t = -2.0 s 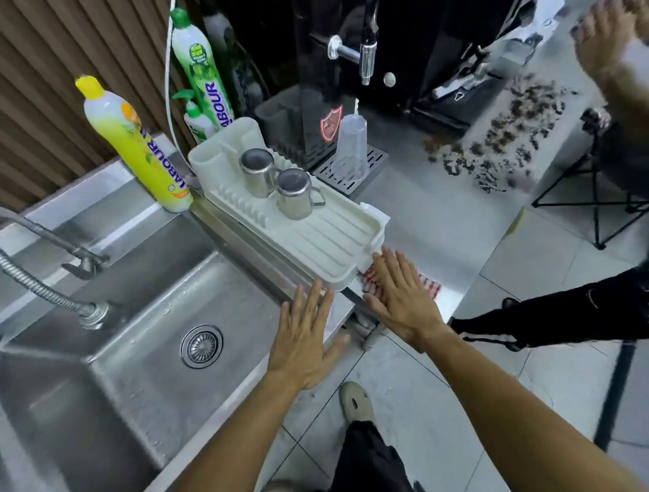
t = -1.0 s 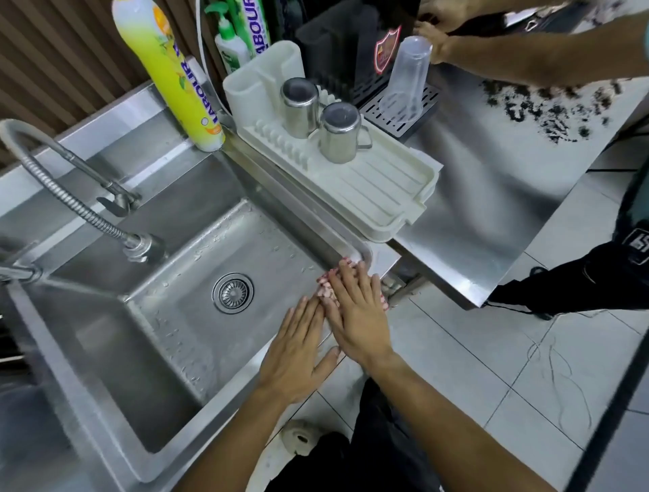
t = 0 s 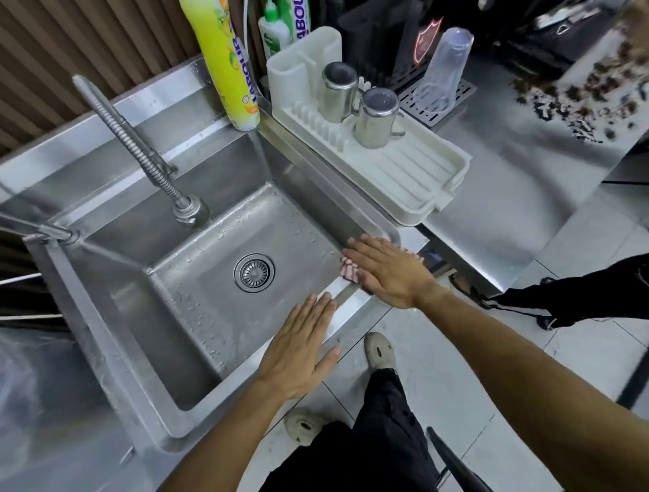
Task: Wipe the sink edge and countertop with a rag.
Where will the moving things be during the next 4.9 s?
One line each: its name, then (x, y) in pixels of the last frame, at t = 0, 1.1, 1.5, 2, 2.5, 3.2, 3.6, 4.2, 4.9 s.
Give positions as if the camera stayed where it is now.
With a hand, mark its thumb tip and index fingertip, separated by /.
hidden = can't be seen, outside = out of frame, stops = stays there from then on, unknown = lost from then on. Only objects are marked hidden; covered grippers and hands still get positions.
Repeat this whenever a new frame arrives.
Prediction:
red and white striped rag: (373, 266) (363, 279) (351, 292) (370, 272) (392, 244) (382, 261) (369, 271) (339, 303) (297, 339)
left hand: (337, 344)/(329, 302) (320, 339)/(324, 305) (318, 337)/(321, 303) (315, 336)/(320, 303) (312, 341)/(318, 306) (301, 348)/(303, 313) (276, 371)/(275, 332) (257, 388)/(255, 348) (255, 385)/(254, 348)
right hand: (360, 269)/(349, 246) (349, 289)/(342, 263) (338, 307)/(332, 282) (354, 280)/(351, 255) (378, 253)/(374, 228) (364, 272)/(371, 243) (358, 281)/(355, 257) (325, 317)/(319, 294) (281, 358)/(278, 326)

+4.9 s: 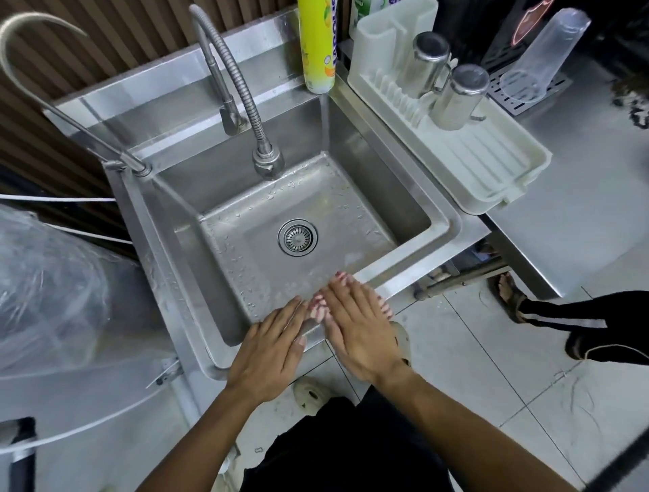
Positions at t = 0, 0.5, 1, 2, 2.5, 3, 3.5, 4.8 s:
red and white striped rag: (347, 301) (389, 276) (368, 286) (253, 360) (306, 328) (379, 279) (213, 380) (190, 328)
left hand: (300, 336)/(302, 302) (274, 348)/(271, 312) (197, 319)/(187, 286) (196, 320)/(185, 290) (196, 320)/(186, 289) (195, 320)/(187, 289) (183, 317)/(185, 291) (213, 333)/(195, 308)
right hand: (329, 315)/(328, 286) (370, 283)/(372, 258) (360, 299)/(346, 271) (231, 383)/(236, 342) (289, 335)/(297, 303) (362, 289)/(361, 266) (188, 405)/(195, 355) (253, 354)/(252, 330)

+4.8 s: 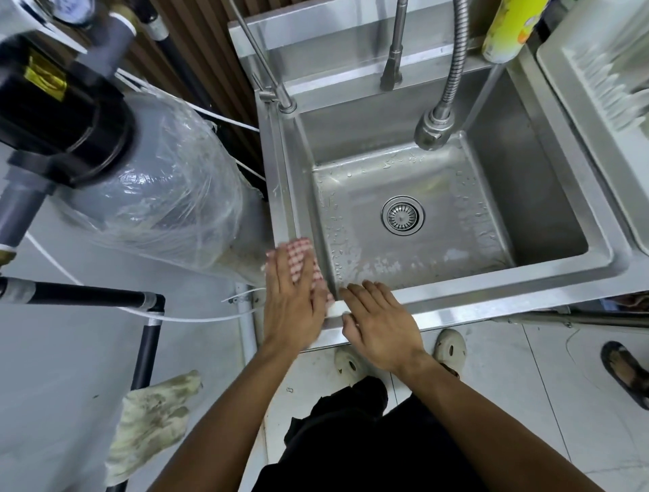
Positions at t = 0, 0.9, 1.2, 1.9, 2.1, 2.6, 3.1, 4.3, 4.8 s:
red and white striped rag: (298, 270) (287, 173) (284, 149) (288, 178) (286, 150) (294, 204) (289, 170) (309, 195) (310, 215)
left hand: (318, 282)/(306, 253) (297, 175)/(284, 150) (293, 148)/(280, 126) (299, 178)/(282, 154) (294, 151)/(280, 129) (309, 212)/(307, 181) (309, 181)/(311, 161) (315, 220)/(298, 215) unknown
right hand: (348, 315)/(349, 292) (285, 301)/(289, 259) (282, 292)/(293, 249) (285, 293)/(296, 254) (288, 295)/(297, 256) (302, 309)/(306, 272) (302, 313)/(305, 273) (354, 309)/(355, 286) (384, 291)/(394, 300)

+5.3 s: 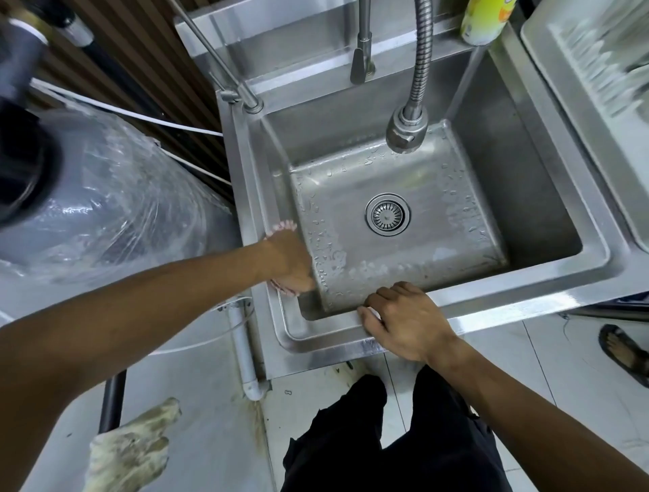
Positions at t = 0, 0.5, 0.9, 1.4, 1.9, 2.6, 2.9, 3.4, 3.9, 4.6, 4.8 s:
red and white striped rag: (284, 254) (279, 249) (333, 329) (356, 326) (503, 300) (564, 170) (553, 164) (552, 177) (544, 140) (546, 150) (544, 139)
left hand: (305, 280)/(281, 283) (301, 272)/(285, 272) (348, 299)/(338, 320) (399, 301)/(377, 312) (554, 269)/(525, 264) (585, 130)/(528, 123) (572, 127)/(513, 123) (562, 136)/(527, 143) (573, 126)/(538, 105) (574, 140)/(546, 109) (570, 139)/(550, 100)
right hand: (366, 307)/(377, 313) (367, 307)/(379, 312) (415, 295)/(421, 286) (525, 296)/(534, 263) (613, 289)/(623, 267) (613, 312)/(626, 265) (603, 300)/(608, 251) (579, 257)/(585, 217) (579, 258)/(577, 223) (585, 265)/(580, 259) (582, 269)/(577, 256)

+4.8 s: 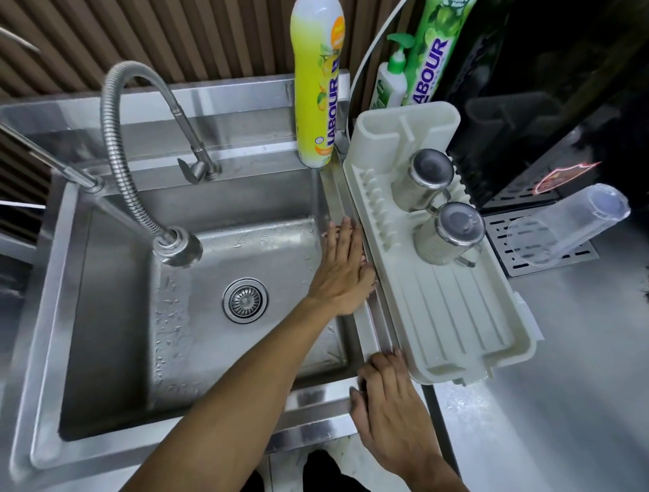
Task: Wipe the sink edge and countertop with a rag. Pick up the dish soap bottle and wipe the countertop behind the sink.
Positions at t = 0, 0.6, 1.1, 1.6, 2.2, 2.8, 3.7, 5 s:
red and white striped rag: (347, 259) (358, 288) (359, 282) (356, 262) (331, 200) (332, 202) (327, 183) (316, 161)
yellow dish soap bottle: (317, 78) (317, 78) (317, 78) (317, 78) (317, 78) (317, 78) (267, 49) (223, 79)
left hand: (364, 262)/(352, 226) (367, 285)/(357, 241) (354, 270)/(356, 237) (329, 247)/(333, 219) (348, 306)/(364, 341) (341, 353)/(337, 373) (297, 81)/(251, 48) (258, 117)/(200, 75)
right hand: (360, 391)/(364, 375) (361, 392)/(363, 368) (360, 393)/(359, 366) (334, 292)/(341, 255) (322, 211)/(332, 176) (327, 217)/(334, 181) (320, 202)/(330, 165) (310, 170)/(315, 142)

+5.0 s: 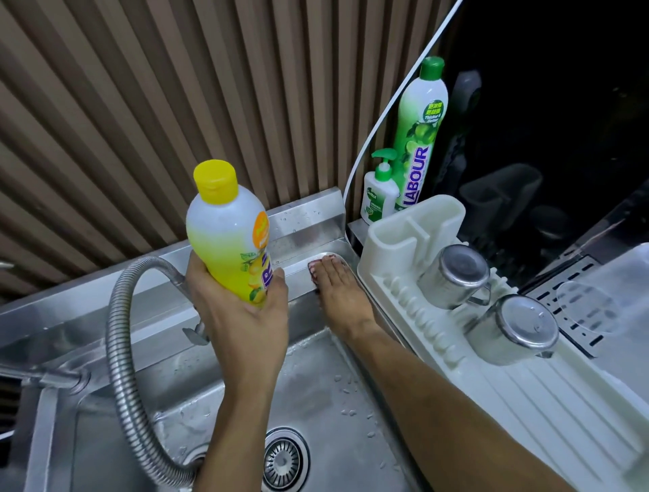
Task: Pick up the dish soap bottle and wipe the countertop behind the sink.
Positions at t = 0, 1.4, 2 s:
red and white striped rag: (327, 276) (311, 279) (313, 269)
yellow dish soap bottle: (233, 243) (232, 220) (221, 206)
left hand: (281, 272)/(209, 247) (276, 250)/(206, 227) (275, 241)/(199, 214)
right hand: (323, 288)/(320, 258) (289, 283)/(297, 255) (301, 278)/(308, 251)

